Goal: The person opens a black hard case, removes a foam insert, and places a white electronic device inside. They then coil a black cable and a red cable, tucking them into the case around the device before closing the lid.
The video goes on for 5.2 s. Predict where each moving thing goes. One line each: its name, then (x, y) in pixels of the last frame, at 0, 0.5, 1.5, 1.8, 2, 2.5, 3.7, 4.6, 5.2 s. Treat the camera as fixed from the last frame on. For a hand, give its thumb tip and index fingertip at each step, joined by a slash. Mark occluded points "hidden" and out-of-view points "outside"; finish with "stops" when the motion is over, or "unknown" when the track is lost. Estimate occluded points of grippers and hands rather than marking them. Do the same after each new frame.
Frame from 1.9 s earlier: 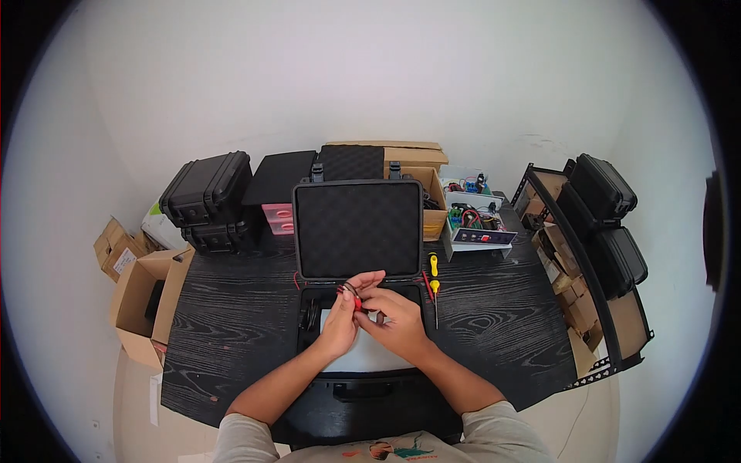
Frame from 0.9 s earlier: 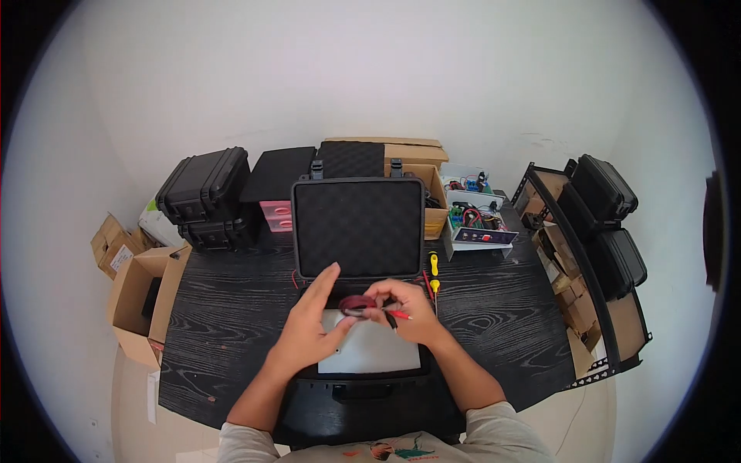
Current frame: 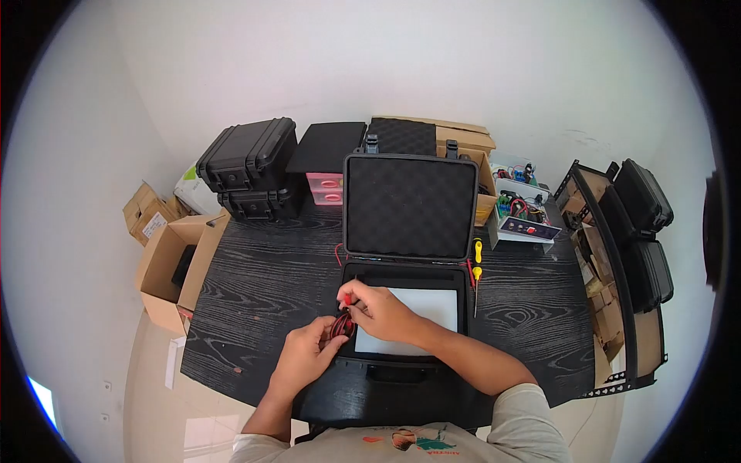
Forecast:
coiled red and black test leads: (342, 323) (343, 328) (344, 333) (343, 332) (344, 331) (346, 331) (360, 303) (350, 330) (350, 328)
left hand: (341, 338)/(336, 325) (347, 343)/(337, 327) (352, 347)/(340, 345) (344, 344)/(335, 337) (347, 345)/(339, 339) (350, 344)/(336, 337) (368, 352)/(339, 341) (351, 352)/(335, 332) (353, 348)/(342, 328)
right hand: (355, 309)/(343, 297) (355, 322)/(338, 312) (352, 323)/(333, 311) (352, 322)/(339, 312) (352, 322)/(341, 313) (356, 324)/(342, 315) (357, 298)/(354, 284) (360, 319)/(346, 313) (360, 317)/(348, 308)

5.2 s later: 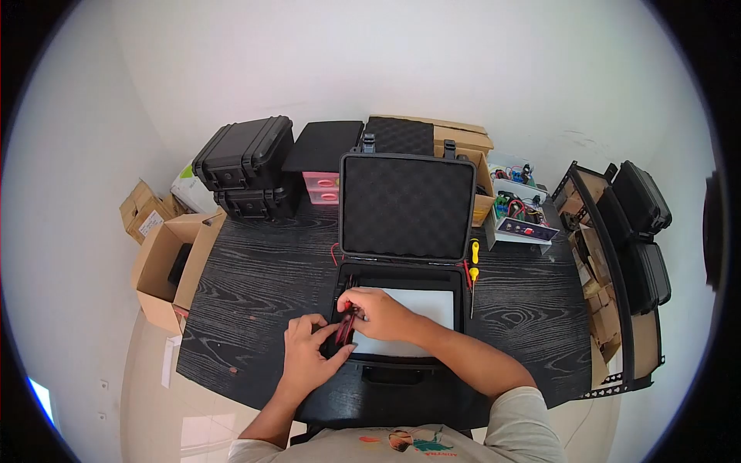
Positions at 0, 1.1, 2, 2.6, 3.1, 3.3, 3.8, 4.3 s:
left hand: (349, 349)/(337, 329) (342, 322)/(338, 316) (347, 327)/(344, 319) (353, 327)/(347, 320) (360, 330)/(346, 320) (359, 330)/(347, 317) (340, 322)/(328, 287) (332, 305)/(323, 270)
right hand: (356, 318)/(344, 309) (353, 321)/(339, 309) (407, 320)/(401, 313) (406, 324)/(400, 316) (405, 324)/(401, 317) (405, 324)/(400, 317) (433, 302)/(430, 295) (465, 247)/(461, 250)

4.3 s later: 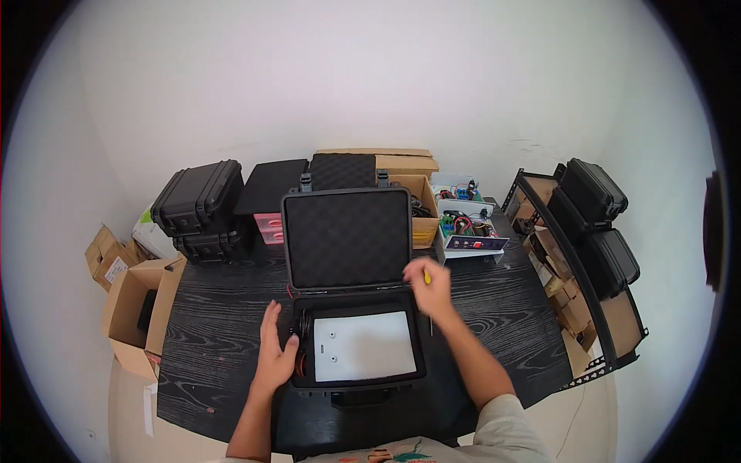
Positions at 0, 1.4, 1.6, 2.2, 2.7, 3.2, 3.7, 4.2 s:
black cable with metal connector: hidden (405, 232) (374, 285) (368, 319) (345, 302) (351, 305) stops
left hand: (291, 339)/(279, 307) (343, 297)/(347, 268) (321, 282)/(342, 271) (358, 321)/(360, 315) (326, 309)/(327, 300) (322, 304)/(322, 300) (322, 309)/(330, 306) (317, 311)/(326, 302)
right hand: (412, 270)/(408, 274) (456, 247)/(452, 240) (414, 287)/(413, 278) (371, 346)/(363, 326) (357, 310)/(353, 296) (379, 304)/(381, 300) (418, 207)/(420, 207) (415, 209)/(421, 208)

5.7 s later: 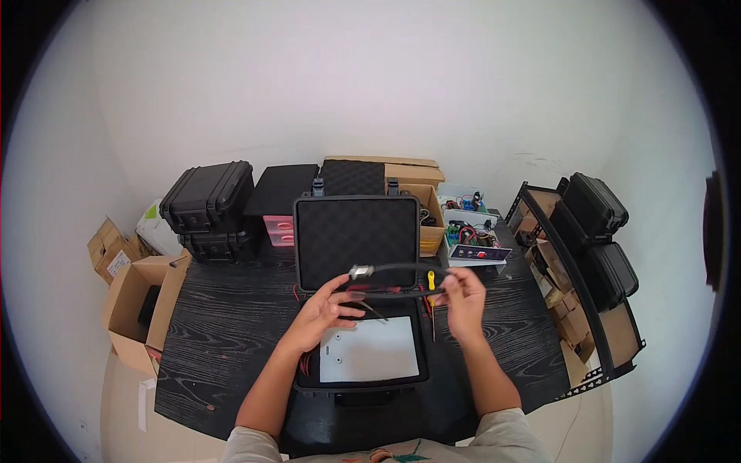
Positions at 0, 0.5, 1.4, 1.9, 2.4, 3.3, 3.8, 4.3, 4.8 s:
black hard case: (358, 296) (358, 296) (358, 296) (358, 296) (358, 296) (360, 304) (360, 341) stops
black cable with metal connector: (396, 279) (378, 351) (358, 307) (362, 307) (360, 307) (356, 307) hidden hidden hidden
left hand: (342, 303)/(349, 278) (368, 349)/(377, 343) (335, 311)/(338, 304) (331, 312)/(333, 303) (336, 321)/(334, 301) (311, 358)/(303, 324) (277, 376)/(292, 337) (310, 412)/(295, 348) (324, 402)/(299, 349)
right hand: (447, 276)/(444, 271) (386, 374)/(367, 323) (375, 310)/(374, 300) (395, 310)/(395, 305) (388, 315)/(387, 308) (422, 275)/(438, 238) (432, 379)/(407, 354) (418, 396)/(402, 362) (399, 400)/(408, 369)

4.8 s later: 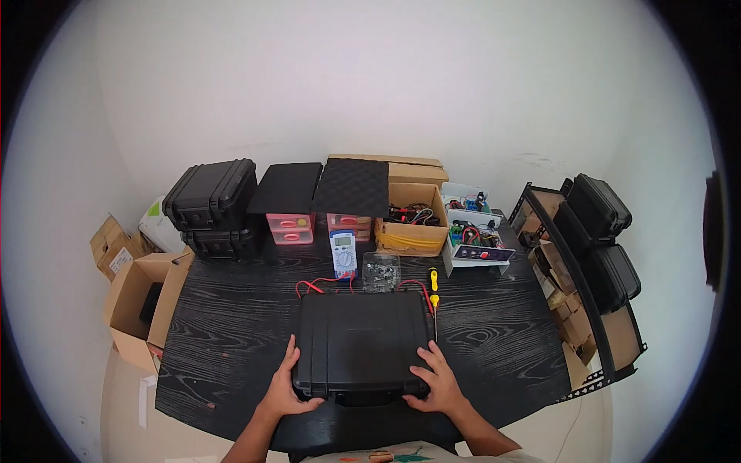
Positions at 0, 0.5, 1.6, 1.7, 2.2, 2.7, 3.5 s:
black hard case: (362, 344) (363, 343) (362, 344) (363, 347) (365, 345) (363, 343) (518, 331)
left hand: (325, 401)/(300, 348) (305, 265)/(316, 270) (314, 399)/(291, 338) (326, 405)/(288, 342) (329, 403)/(307, 362) (266, 356)/(295, 347) (478, 373)/(433, 338)
right hand: (400, 401)/(410, 369) (397, 396)/(412, 369) (397, 397)/(414, 369) (397, 396)/(414, 369) (388, 407)/(431, 358) (391, 400)/(428, 347) (556, 389)/(560, 335)

